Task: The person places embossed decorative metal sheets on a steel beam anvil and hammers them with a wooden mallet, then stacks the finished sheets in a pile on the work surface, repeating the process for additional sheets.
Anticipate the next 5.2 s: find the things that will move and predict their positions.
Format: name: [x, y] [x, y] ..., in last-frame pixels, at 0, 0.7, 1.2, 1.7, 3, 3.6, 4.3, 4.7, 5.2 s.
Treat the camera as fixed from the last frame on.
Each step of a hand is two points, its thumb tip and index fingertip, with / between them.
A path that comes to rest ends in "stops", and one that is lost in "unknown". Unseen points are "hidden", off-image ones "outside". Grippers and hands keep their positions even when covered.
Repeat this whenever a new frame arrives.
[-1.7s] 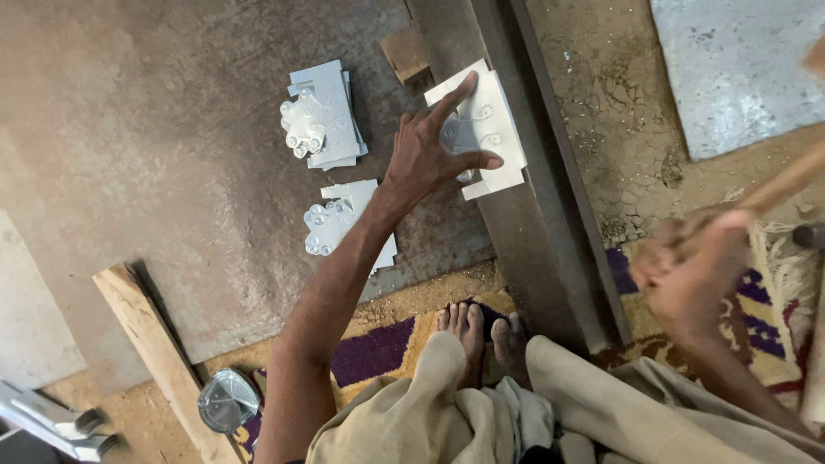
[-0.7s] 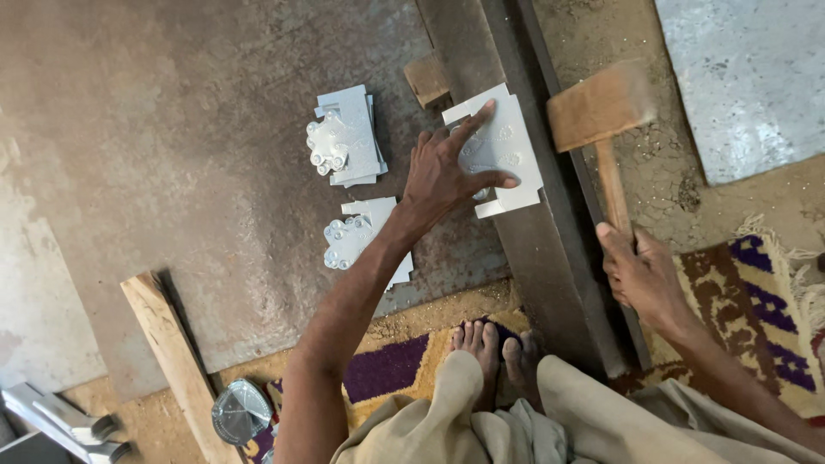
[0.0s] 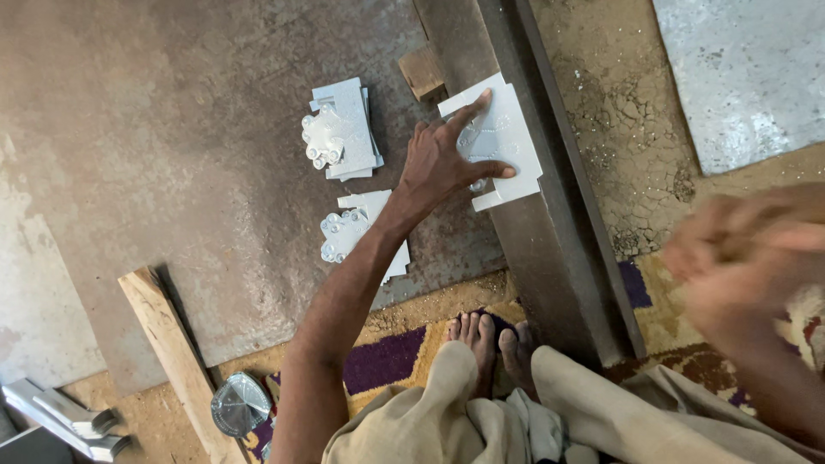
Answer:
wooden mallet: [799, 206] [819, 294] [805, 144] [604, 99] [812, 156] [588, 109] [727, 109] [807, 116] [762, 110]
left hand: [511, 183]/[483, 97] [513, 184]/[488, 96] [515, 178]/[491, 92] [512, 179]/[491, 95] [513, 169]/[491, 95] stops
right hand: [697, 222]/[664, 237] [764, 251]/[708, 285] [703, 237]/[673, 251] [619, 193]/[617, 201] [739, 198]/[686, 231] [612, 210]/[608, 239] [710, 236]/[679, 267] [729, 195]/[688, 236] [744, 168]/[689, 196]

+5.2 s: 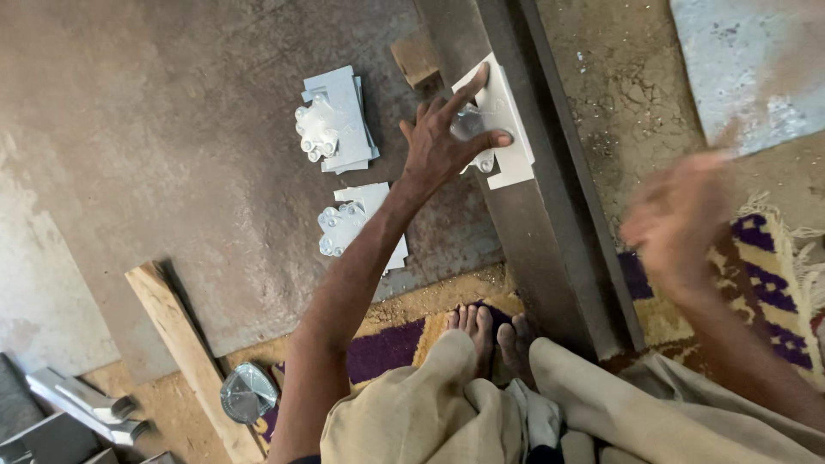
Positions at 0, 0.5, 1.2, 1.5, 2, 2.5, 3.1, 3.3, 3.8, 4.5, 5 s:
wooden mallet: [767, 97] [680, 87] [691, 152] [689, 154] [690, 165] [658, 143] [688, 164] [697, 156] [691, 157] [584, 113] [587, 105]
embossed metal sheet: [494, 122] [493, 120] [422, 105] [329, 110] stops
embossed metal sheet: [355, 223] [355, 223] [355, 223] [355, 223] [355, 223] [355, 237] [368, 241] [392, 190] [475, 140] [483, 146] [480, 145]
left hand: [506, 152]/[482, 78] [506, 149]/[480, 77] [413, 124]/[394, 102] [313, 161]/[313, 118] [404, 219]/[327, 193] [411, 241]/[338, 220] [377, 223]/[345, 201] [391, 173]/[368, 149] [455, 126]/[410, 77] [509, 189]/[480, 89] [507, 179]/[479, 89]
right hand: [746, 159]/[688, 188] [667, 196]/[644, 238] [670, 226]/[660, 251] [663, 232]/[670, 260] [665, 239]/[667, 270] [664, 239]/[669, 268] [665, 239]/[674, 267] [662, 237]/[673, 266] [658, 234]/[665, 260] [631, 185]/[617, 228] [634, 185]/[620, 223]

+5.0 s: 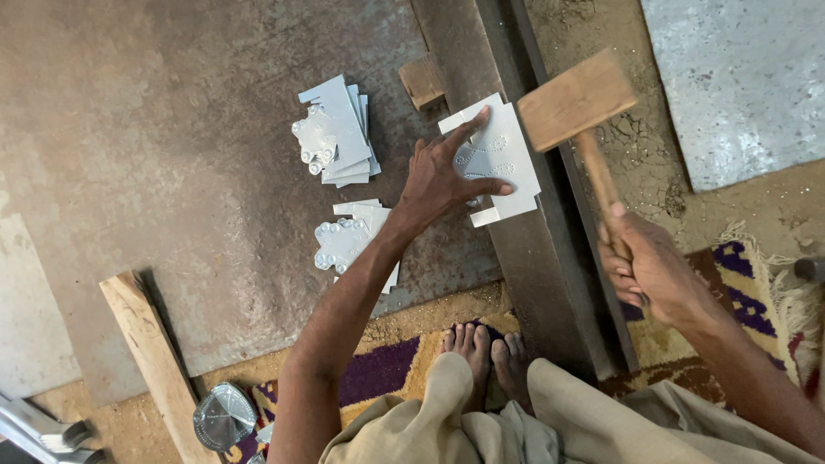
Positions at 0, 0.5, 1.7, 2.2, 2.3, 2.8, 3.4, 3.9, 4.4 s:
wooden mallet: [585, 134] [601, 117] [746, 83] [813, 230] [812, 260] [643, 168] [575, 135] [610, 153] [627, 125]
right hand: [630, 211]/[616, 246] [616, 228]/[610, 246] [706, 224]/[680, 259] [769, 221]/[729, 250] [700, 256]/[680, 283] [671, 254]/[643, 281] [616, 211]/[608, 227] [607, 238]/[607, 259] [649, 229]/[629, 260]

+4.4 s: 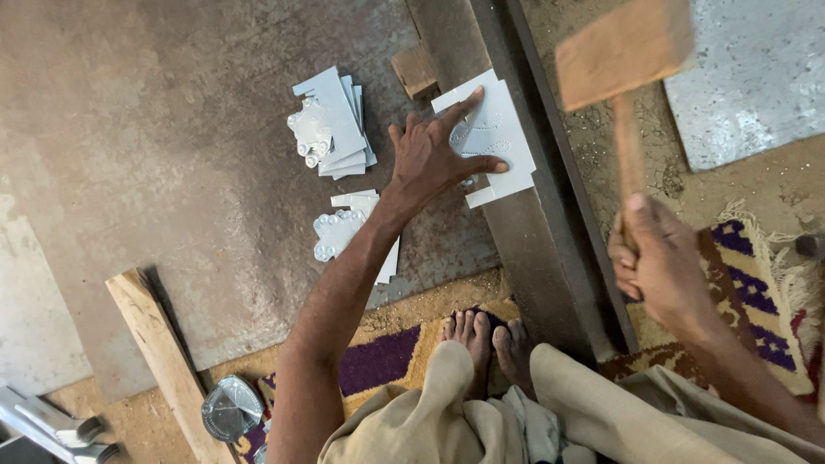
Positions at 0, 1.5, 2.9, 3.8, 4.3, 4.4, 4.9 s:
wooden mallet: [621, 101] [824, 198] [804, 102] [790, 235] [622, 161] [742, 104] [760, 174]
right hand: [647, 206]/[627, 239] [729, 225]/[689, 241] [739, 228]/[693, 260] [740, 223]/[689, 232] [673, 234]/[644, 249] [715, 215]/[675, 242] [694, 167]/[657, 216]

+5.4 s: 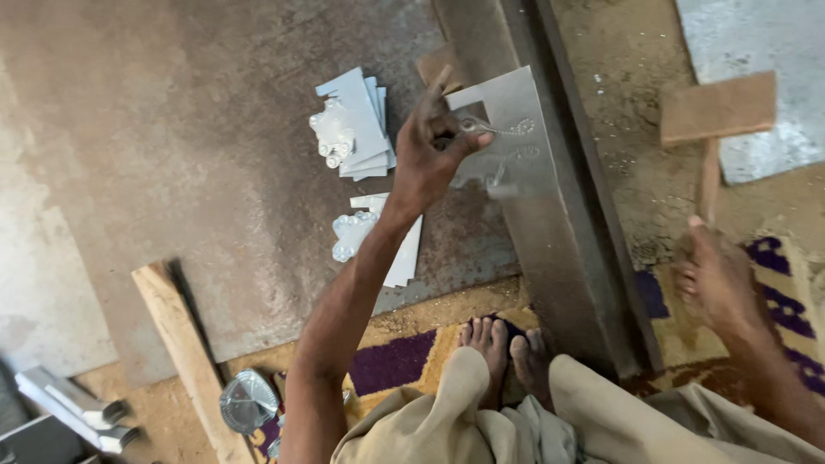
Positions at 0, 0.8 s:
wooden mallet: [713, 142] [694, 157]
embossed metal sheet: [496, 133] [343, 127]
left hand: [481, 142]/[448, 81] [420, 246]/[353, 220]
right hand: [694, 226]/[682, 252] [681, 247]/[688, 264]

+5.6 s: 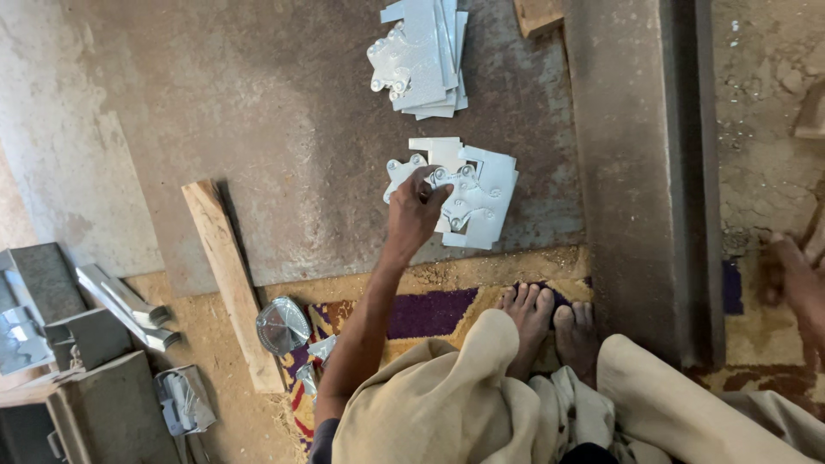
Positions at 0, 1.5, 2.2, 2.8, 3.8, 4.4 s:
wooden mallet: [815, 129] [815, 129] outside outside [742, 41] outside
embossed metal sheet: [469, 196] [635, 184] [612, 75] stops
left hand: [452, 189]/[431, 163] [587, 179]/[570, 119] [624, 138]/[613, 20] [619, 134]/[618, 14] stops
right hand: [771, 261]/[816, 246] [661, 261]/[711, 176] [779, 195]/outside outside/[816, 223] [784, 149]/[755, 194] outside

